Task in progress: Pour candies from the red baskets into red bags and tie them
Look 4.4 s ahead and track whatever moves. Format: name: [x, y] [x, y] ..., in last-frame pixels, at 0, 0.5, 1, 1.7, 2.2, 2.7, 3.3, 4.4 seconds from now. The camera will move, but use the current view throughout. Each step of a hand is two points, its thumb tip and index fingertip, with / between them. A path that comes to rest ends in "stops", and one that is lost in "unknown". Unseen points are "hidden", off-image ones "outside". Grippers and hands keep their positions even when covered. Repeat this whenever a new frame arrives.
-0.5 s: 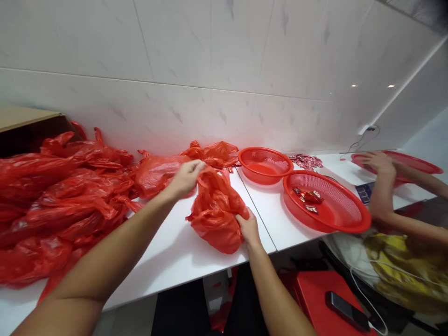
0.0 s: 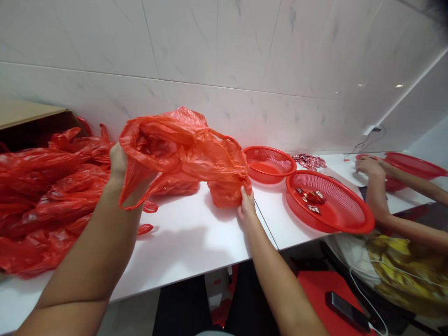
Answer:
large red mesh basket: [329, 203] [329, 203] [329, 203] [329, 203] [329, 203] [328, 201] [351, 209] hidden
red plastic bag: [189, 154] [216, 225] [244, 235] [239, 235] [244, 231] [249, 231] [249, 232] [245, 235]
right hand: [241, 191]/[245, 184] [246, 220]/[249, 201] [263, 231]/[261, 221] [246, 235]/[244, 225] [261, 231]/[261, 217] [327, 220]/[323, 222] [347, 247]/[340, 238] unknown

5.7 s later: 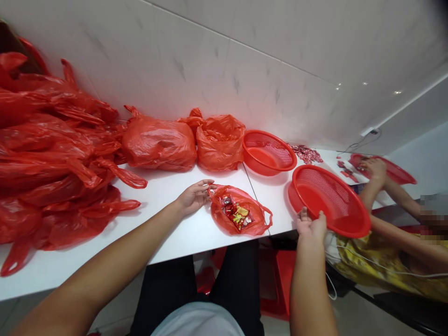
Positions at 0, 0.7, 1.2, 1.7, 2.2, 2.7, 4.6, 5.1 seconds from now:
red plastic bag: [238, 212] [261, 223] [239, 308] [236, 281] [225, 286] [226, 267] hidden hidden
left hand: [210, 188]/[212, 182] [212, 212]/[220, 192] [269, 289]/[268, 280] [245, 287]/[243, 270] [236, 246]/[246, 254] [220, 245]/[219, 254] unknown
right hand: [320, 212]/[314, 211] [324, 246]/[319, 252] [233, 291]/[227, 277] [244, 248]/[236, 268] [241, 262]/[232, 272] [261, 264]/[261, 276] [241, 213]/[241, 221] [240, 214]/[238, 222]

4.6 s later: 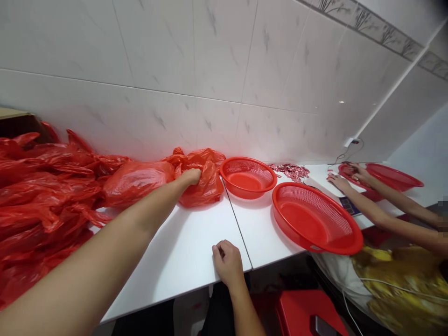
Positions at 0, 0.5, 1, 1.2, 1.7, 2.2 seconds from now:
red plastic bag: hidden [189, 135] [207, 244] [207, 241] [213, 246] [208, 276]
right hand: [216, 247]/[217, 258] [215, 249]/[215, 259] [216, 251]/[222, 232] [235, 247]/[245, 234] [235, 240]/[231, 232] [234, 268]/[243, 276]

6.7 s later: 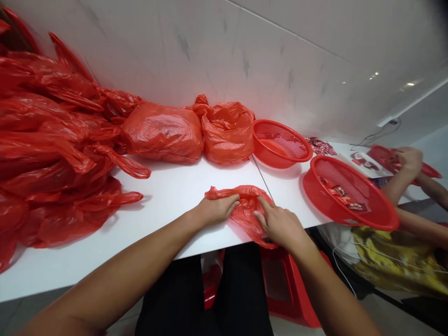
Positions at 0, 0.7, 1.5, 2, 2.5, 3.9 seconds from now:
large red mesh basket: [351, 193] [351, 193] [360, 194] [365, 194] [316, 160] [358, 195]
red plastic bag: [249, 213] [243, 209] [260, 219] [259, 221] [251, 219] [244, 212]
left hand: [235, 204]/[239, 202] [237, 222]/[235, 198] [239, 204]/[243, 197] [238, 209]/[240, 197] [233, 197]/[232, 196] [217, 183]/[213, 177]
right hand: [256, 212]/[259, 199] [241, 220]/[245, 197] unknown

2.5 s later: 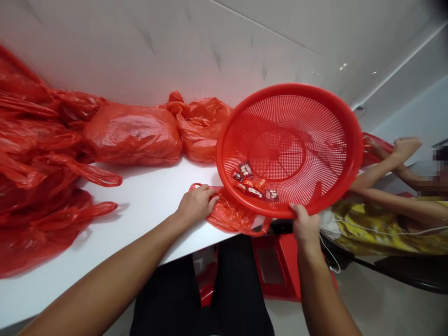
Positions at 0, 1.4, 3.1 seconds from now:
large red mesh basket: [289, 151] [330, 179] [333, 173]
red plastic bag: [237, 215] [229, 209] [305, 288]
left hand: [216, 196]/[216, 196] [199, 184]/[195, 178] [275, 275]/[278, 275]
right hand: [292, 203]/[295, 204] [325, 187]/[320, 187] unknown

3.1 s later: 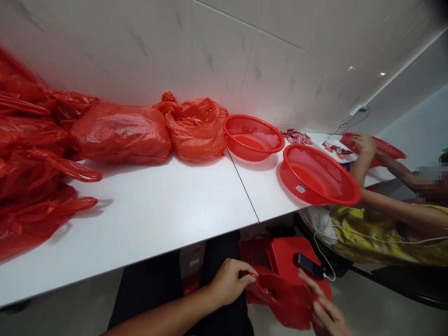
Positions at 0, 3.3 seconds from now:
red plastic bag: [286, 297] [212, 298]
left hand: [256, 281]/[260, 281] [211, 273]/[218, 269]

